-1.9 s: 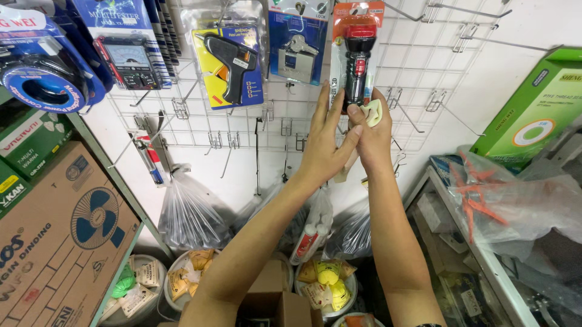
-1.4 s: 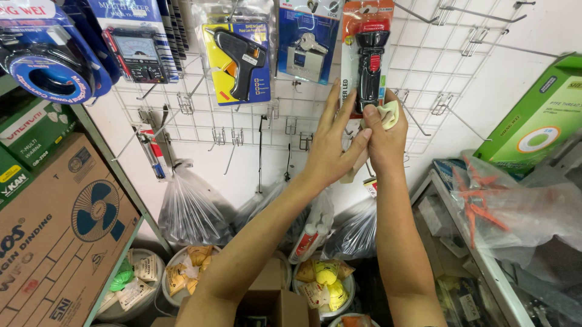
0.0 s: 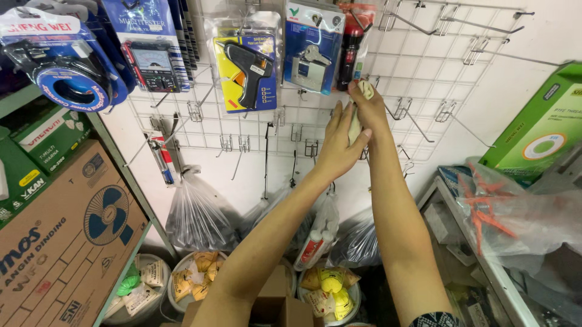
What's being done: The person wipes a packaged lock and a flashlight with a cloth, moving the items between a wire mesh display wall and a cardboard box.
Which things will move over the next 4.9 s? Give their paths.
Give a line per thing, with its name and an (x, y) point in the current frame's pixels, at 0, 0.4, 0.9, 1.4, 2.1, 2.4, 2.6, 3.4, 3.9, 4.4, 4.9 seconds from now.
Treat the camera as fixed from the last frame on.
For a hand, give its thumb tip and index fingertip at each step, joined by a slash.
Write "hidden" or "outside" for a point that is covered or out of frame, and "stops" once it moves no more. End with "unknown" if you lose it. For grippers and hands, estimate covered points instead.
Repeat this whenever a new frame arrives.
pale green cloth: (365, 91) (397, 127) (328, 231) (253, 282) (271, 283) (274, 282) (272, 283) (289, 326) outside outside outside
left hand: (369, 133)/(348, 102) (365, 151)/(353, 123) (318, 248)/(320, 214) (259, 290)/(261, 278) (276, 289)/(275, 278) (278, 287)/(278, 278) (267, 286)/(272, 275) outside outside outside outside
right hand: (352, 84)/(350, 84) (384, 113)/(393, 103) (333, 234)/(328, 215) (252, 285)/(252, 269) (277, 287)/(274, 272) (280, 286)/(276, 271) (278, 288)/(278, 268) outside/(293, 316) outside outside outside

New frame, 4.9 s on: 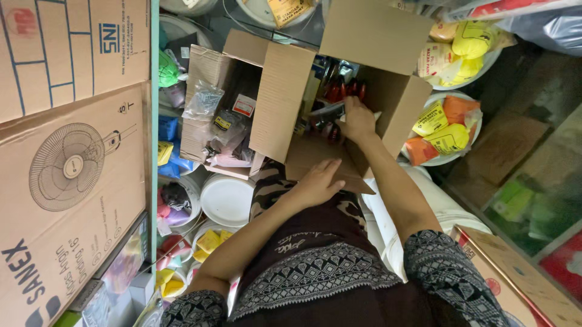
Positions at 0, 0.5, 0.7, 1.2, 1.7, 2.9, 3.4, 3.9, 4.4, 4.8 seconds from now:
red and black flashlight in orange blister pack: (331, 109) (359, 122) (380, 172) (396, 259) (414, 255) (395, 184) (402, 189) (400, 195) (401, 249) (400, 261)
pale green cloth: (373, 118) (375, 171) (380, 198) (451, 297) (503, 240) (396, 231) (419, 234) (405, 262) (449, 240) (406, 238)
left hand: (343, 183)/(337, 158) (375, 155)/(352, 112) (390, 176)/(391, 113) (399, 217)/(426, 165) (383, 223)/(422, 168) (349, 136)/(409, 128) (371, 158)/(415, 128) (358, 130)/(415, 154) (368, 147)/(420, 189) (337, 196)/(415, 166)
right hand: (340, 121)/(346, 102) (383, 142)/(377, 131) (397, 163)/(376, 149) (418, 320)/(451, 301) (561, 256)/(534, 215) (392, 258)/(381, 252) (411, 254)/(424, 242) (371, 289)/(378, 276) (469, 254)/(493, 231) (449, 242)/(449, 205)

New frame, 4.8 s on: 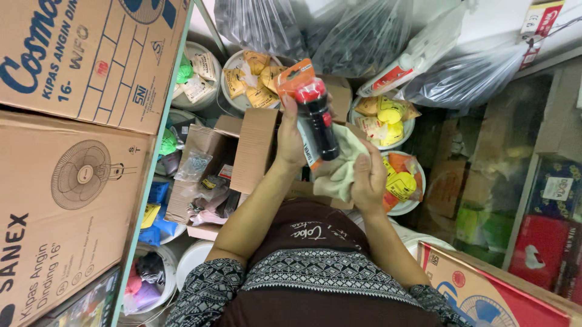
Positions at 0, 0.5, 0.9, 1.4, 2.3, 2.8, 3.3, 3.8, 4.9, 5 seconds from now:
red and black flashlight in orange blister pack: (314, 114) (355, 156) (367, 156) (367, 148) (488, 102) hidden hidden hidden hidden hidden
pale green cloth: (341, 166) (369, 133) (379, 129) (403, 135) (421, 160) outside outside outside outside outside
left hand: (282, 98)/(318, 89) (347, 148)/(361, 121) (356, 151)/(369, 130) (353, 136)/(364, 109) (430, 124)/(433, 76) outside outside outside outside outside
right hand: (362, 153)/(359, 139) (382, 133)/(374, 123) (403, 119)/(387, 119) (431, 139)/(443, 115) (413, 148)/(430, 120) outside outside outside outside outside

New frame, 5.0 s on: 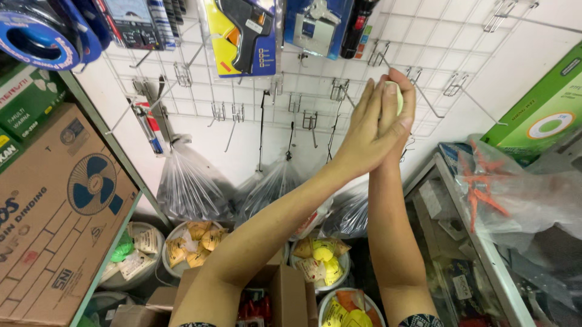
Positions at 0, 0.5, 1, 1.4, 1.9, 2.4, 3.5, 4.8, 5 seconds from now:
red and black flashlight in orange blister pack: hidden hidden outside outside outside outside (226, 312) (209, 279) (224, 319)
pale green cloth: (397, 98) (299, 249) (250, 308) outside outside hidden outside (226, 277) (217, 273)
left hand: (403, 121)/(384, 79) (288, 234)/(292, 223) (236, 298)/(236, 287) outside/(241, 326) outside outside outside/(217, 316) (237, 297)/(233, 259) (240, 295)/(246, 275)
right hand: (393, 88)/(391, 76) (312, 237)/(304, 218) (263, 294)/(250, 290) (263, 324)/(256, 323) (246, 326)/outside outside (246, 311)/(245, 307) (237, 299)/(235, 269) (218, 284)/(220, 277)

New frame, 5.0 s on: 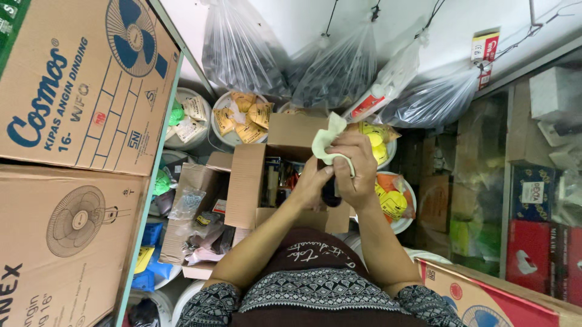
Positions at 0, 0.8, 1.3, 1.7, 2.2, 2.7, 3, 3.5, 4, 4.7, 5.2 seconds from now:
red and black flashlight in orange blister pack: (330, 186) (342, 162) (316, 151) (326, 185) (290, 130) (304, 141) (285, 134) (287, 133) (307, 142) (341, 157) (324, 152)
pale green cloth: (330, 143) (352, 143) (345, 164) (324, 138) (310, 148) (325, 146) (349, 158) (322, 170) (329, 150) (353, 143) (363, 157)
left hand: (333, 165)/(337, 147) (334, 154)/(332, 130) (297, 134)/(306, 114) (320, 148)/(326, 132) (272, 118)/(301, 113) (283, 124)/(314, 115) (249, 122)/(288, 108) (251, 129)/(280, 106) (325, 157)/(334, 137) (331, 151)/(334, 130) (298, 129)/(324, 122)
right hand: (333, 155)/(331, 148) (362, 135)/(348, 132) (353, 158)/(346, 145) (330, 156)/(331, 141) (319, 192)/(309, 183) (330, 159)/(332, 131) (358, 163)/(359, 144) (322, 183)/(320, 166) (332, 171)/(331, 153) (366, 132)/(350, 122) (387, 145)/(375, 137)

